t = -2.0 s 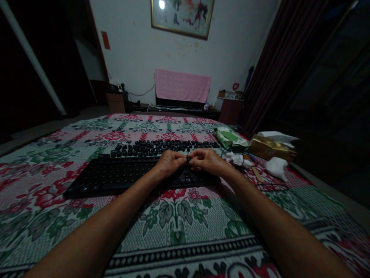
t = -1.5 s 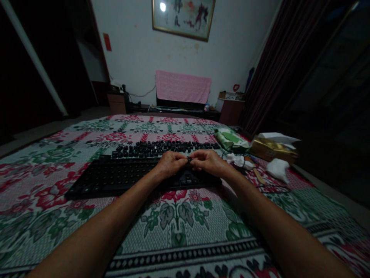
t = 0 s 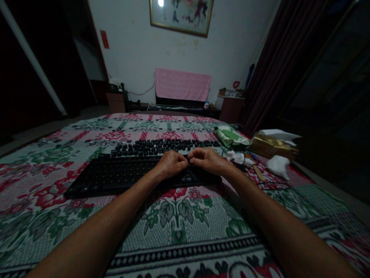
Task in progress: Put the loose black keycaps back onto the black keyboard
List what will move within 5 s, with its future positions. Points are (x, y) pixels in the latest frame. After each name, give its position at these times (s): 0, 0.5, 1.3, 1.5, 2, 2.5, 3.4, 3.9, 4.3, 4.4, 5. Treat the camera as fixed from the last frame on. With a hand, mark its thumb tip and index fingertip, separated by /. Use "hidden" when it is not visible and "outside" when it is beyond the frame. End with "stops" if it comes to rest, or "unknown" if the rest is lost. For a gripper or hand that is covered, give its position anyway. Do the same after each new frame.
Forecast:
small black keycap: (188, 159) (187, 161) (199, 168) (200, 171) (199, 172) (200, 174) (201, 174) (199, 172) (198, 172) (198, 172) (198, 175)
left hand: (185, 163)/(187, 167) (185, 162)/(184, 167) (186, 163)/(186, 167) (186, 164)/(186, 168) (193, 174)/(200, 175) (193, 176)/(200, 176) (191, 176)/(201, 176) (191, 172)/(200, 175) (191, 173)/(199, 174) (191, 173)/(199, 173) (191, 177)/(200, 177)
right hand: (192, 162)/(189, 159) (192, 165)/(187, 161) (206, 172)/(199, 170) (206, 174)/(199, 173) stops

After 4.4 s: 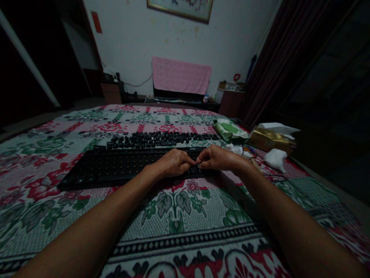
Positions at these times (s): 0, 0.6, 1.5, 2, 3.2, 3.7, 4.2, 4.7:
small black keycap: (197, 164) (197, 168) (193, 171) stops
small black keycap: hidden hidden hidden (176, 140) (203, 149) (186, 162) stops
left hand: (189, 165)/(198, 166) (189, 169)/(198, 169) (154, 152)/(157, 150) stops
right hand: (202, 167)/(197, 166) (202, 167)/(198, 167) (197, 155)/(195, 155) (177, 142)/(176, 139) (202, 150)/(202, 149) (188, 164)/(186, 166) stops

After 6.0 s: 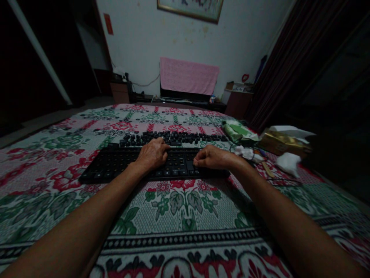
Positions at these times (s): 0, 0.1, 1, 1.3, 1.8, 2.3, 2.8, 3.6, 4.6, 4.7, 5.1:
black keyboard: (157, 163) (157, 163) (157, 163) (159, 163) (162, 162) (163, 162) (163, 162) (169, 162) stops
small black keycap: (195, 165) (196, 166) (204, 169) stops
left hand: (166, 151)/(169, 148) (165, 152)/(169, 149) (164, 150)/(168, 147) (157, 149)/(160, 146) (134, 148)/(136, 144) (128, 148)/(127, 146) (126, 146)/(124, 146) (133, 147)/(129, 149) (164, 151)/(163, 148) stops
right hand: (196, 164)/(198, 168) (197, 164)/(198, 168) (202, 152)/(200, 153) (201, 153)/(195, 151) (214, 146)/(209, 145) (219, 146)/(212, 144) (217, 146)/(211, 145) (223, 145)/(217, 144) (223, 146)/(218, 145) stops

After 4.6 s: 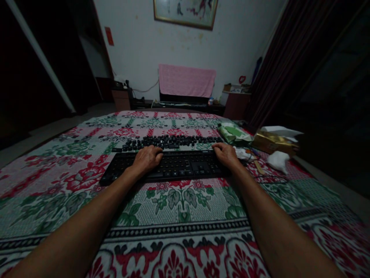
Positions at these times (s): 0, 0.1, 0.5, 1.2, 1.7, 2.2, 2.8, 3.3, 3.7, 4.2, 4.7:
long black keycap: hidden hidden hidden (182, 145) (175, 146) (180, 142) (185, 155) stops
left hand: (162, 154)/(162, 151) (162, 154)/(162, 151) (162, 154)/(162, 151) (162, 154)/(162, 152) (162, 154)/(162, 152) (162, 154)/(162, 151) (180, 158)/(183, 154) (178, 154)/(178, 156) stops
right hand: (217, 148)/(212, 146) (216, 148)/(212, 146) (214, 148)/(211, 148) (184, 146)/(181, 144) (177, 146)/(176, 146) (181, 142)/(182, 144) (193, 155)/(190, 156) (188, 157)/(184, 152) (190, 158)/(184, 155) stops

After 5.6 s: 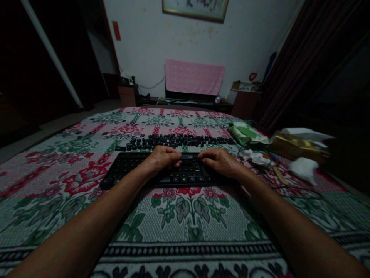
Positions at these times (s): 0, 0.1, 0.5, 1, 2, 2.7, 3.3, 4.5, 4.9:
long black keycap: (190, 156) (189, 156) (190, 156) (188, 156) (188, 160) (190, 160) (198, 161) (198, 164) (193, 170)
left hand: (182, 155)/(182, 157) (182, 155)/(182, 157) (183, 156)/(182, 157) (182, 157)/(183, 161) (184, 161)/(184, 165) (183, 158)/(184, 161) (177, 153)/(178, 154) (180, 174)/(193, 177) (183, 168)/(190, 167)
right hand: (205, 161)/(198, 159) (205, 161)/(198, 160) (205, 160)/(198, 159) (203, 160)/(195, 156) (198, 166)/(193, 162) (202, 163)/(196, 161) (209, 162)/(204, 162) (208, 166)/(203, 163) (204, 172)/(200, 172)

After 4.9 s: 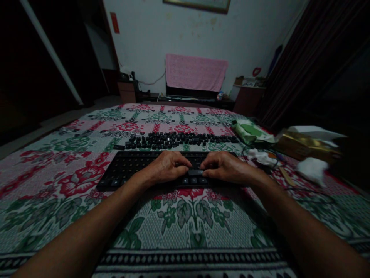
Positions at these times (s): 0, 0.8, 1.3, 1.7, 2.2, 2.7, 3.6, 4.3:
left hand: (185, 169)/(192, 168) (188, 176)/(193, 172) (188, 174)/(192, 172) (185, 171)/(188, 169) (188, 173)/(191, 172) (190, 170)/(190, 172) (190, 174)/(193, 174) (189, 176)/(192, 174)

